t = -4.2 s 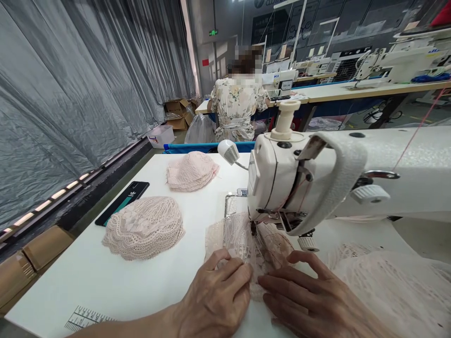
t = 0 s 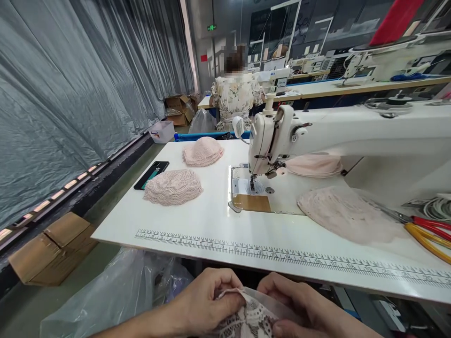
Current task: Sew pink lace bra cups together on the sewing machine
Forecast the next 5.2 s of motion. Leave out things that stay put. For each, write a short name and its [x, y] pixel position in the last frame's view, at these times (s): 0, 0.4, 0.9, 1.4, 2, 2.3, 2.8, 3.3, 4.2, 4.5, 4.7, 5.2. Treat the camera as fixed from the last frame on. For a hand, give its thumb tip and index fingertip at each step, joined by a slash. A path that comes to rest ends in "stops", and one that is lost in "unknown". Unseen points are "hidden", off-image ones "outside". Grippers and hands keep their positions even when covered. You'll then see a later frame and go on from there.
pink lace bra cup: [247, 316] [259, 330] [259, 319] [256, 317] [257, 318] [250, 319] [258, 319] [223, 261] [225, 198] [222, 193] [221, 191] [223, 197]
left hand: [245, 303]/[244, 307] [253, 332]/[254, 314] [260, 327]/[255, 319] [244, 317]/[249, 314] [244, 328]/[230, 320] [240, 320]/[239, 310] [261, 328]/[252, 309] [236, 233]/[230, 237] [241, 182]/[240, 178] [241, 179]/[244, 184] [252, 194]/[251, 195] [249, 199]/[248, 205]
right hand: [275, 322]/[262, 311] [267, 297]/[278, 326] [263, 304]/[270, 322] [270, 299]/[269, 311] [272, 305]/[264, 302] [267, 299]/[276, 322] [267, 298]/[270, 317] [247, 252]/[255, 274] [263, 196]/[250, 197] unknown

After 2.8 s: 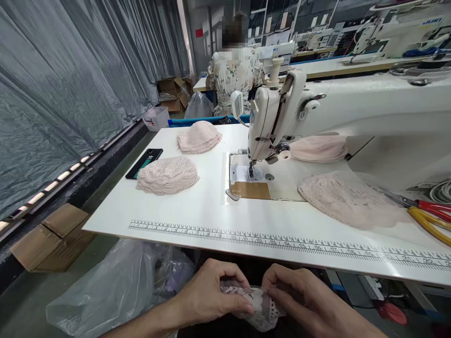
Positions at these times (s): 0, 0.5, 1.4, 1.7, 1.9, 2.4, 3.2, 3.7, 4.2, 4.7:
pink lace bra cup: [255, 306] [219, 254] [219, 195] [216, 189] [215, 187] [218, 193] [217, 185] [217, 184] [220, 179] [222, 178]
left hand: [258, 315]/[249, 295] [233, 223]/[227, 227] [239, 168]/[238, 164] [239, 166]/[242, 171] [250, 181]/[249, 182] [247, 187]/[246, 193] [247, 182]/[248, 183] [248, 181]/[249, 181] [245, 176]/[249, 175] [247, 171]/[249, 174]
right hand: [265, 286]/[267, 304] [245, 242]/[253, 264] [263, 182]/[249, 184] unknown

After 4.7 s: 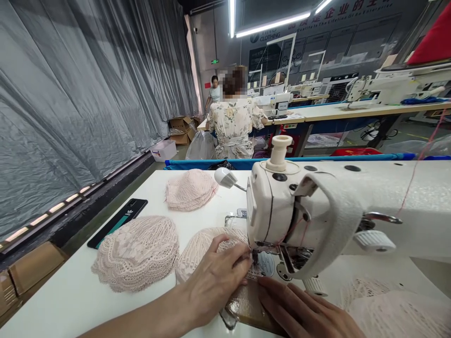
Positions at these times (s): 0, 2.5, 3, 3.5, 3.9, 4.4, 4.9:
pink lace bra cup: [214, 257] [431, 337] stops

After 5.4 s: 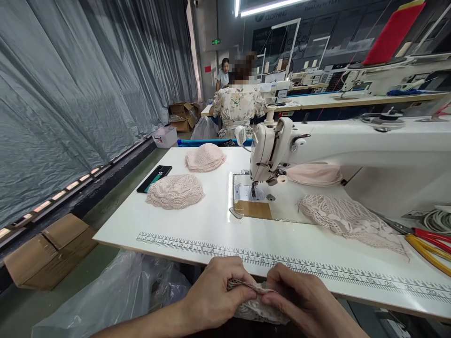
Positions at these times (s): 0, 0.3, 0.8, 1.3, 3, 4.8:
pink lace bra cup: [254, 302] [251, 300] [228, 220] [232, 207] [235, 185] [235, 186]
left hand: [258, 291]/[262, 293] [249, 283]/[257, 288] [247, 199]/[246, 202] [251, 193]/[249, 193] [257, 194]/[261, 194] [254, 194]/[257, 197]
right hand: [262, 290]/[277, 300] [256, 280]/[277, 299] [263, 200]/[261, 210] [263, 208]/[250, 206] unknown

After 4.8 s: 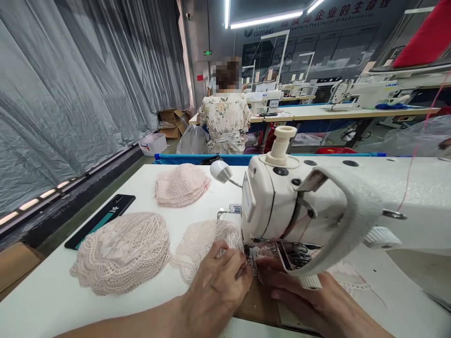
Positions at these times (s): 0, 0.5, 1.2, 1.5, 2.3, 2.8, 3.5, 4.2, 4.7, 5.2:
left hand: [247, 272]/[252, 276] [246, 276]/[251, 277] [253, 286]/[251, 275] [256, 289]/[250, 277] [253, 280]/[249, 281] stops
right hand: [273, 280]/[262, 276] [269, 283]/[257, 274] [271, 287]/[257, 275] [269, 286]/[254, 274] [270, 289]/[263, 284] [270, 284]/[261, 279] [273, 284]/[273, 298] [274, 281]/[260, 281] [277, 280]/[260, 276] [272, 284]/[259, 282]

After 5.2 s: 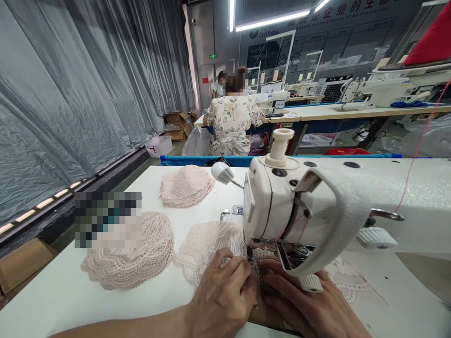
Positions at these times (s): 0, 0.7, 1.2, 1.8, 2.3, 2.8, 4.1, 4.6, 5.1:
pink lace bra cup: [216, 249] [216, 249] [216, 249] [216, 249] [216, 249] [216, 250] [215, 248] [212, 239] outside
left hand: [252, 280]/[255, 286] [253, 279]/[257, 280] [254, 280]/[258, 283] [255, 283]/[258, 286] [253, 279]/[254, 289] [255, 280]/[255, 289] [255, 281]/[254, 286] [250, 275]/[246, 268] [246, 333]/[258, 307]
right hand: [275, 286]/[261, 284] [275, 286]/[260, 274] [275, 286]/[262, 277] [273, 289]/[261, 276] [274, 284]/[264, 281] [275, 285]/[263, 279] [270, 290]/[256, 275] [286, 281]/[272, 267] [292, 334]/[268, 295]

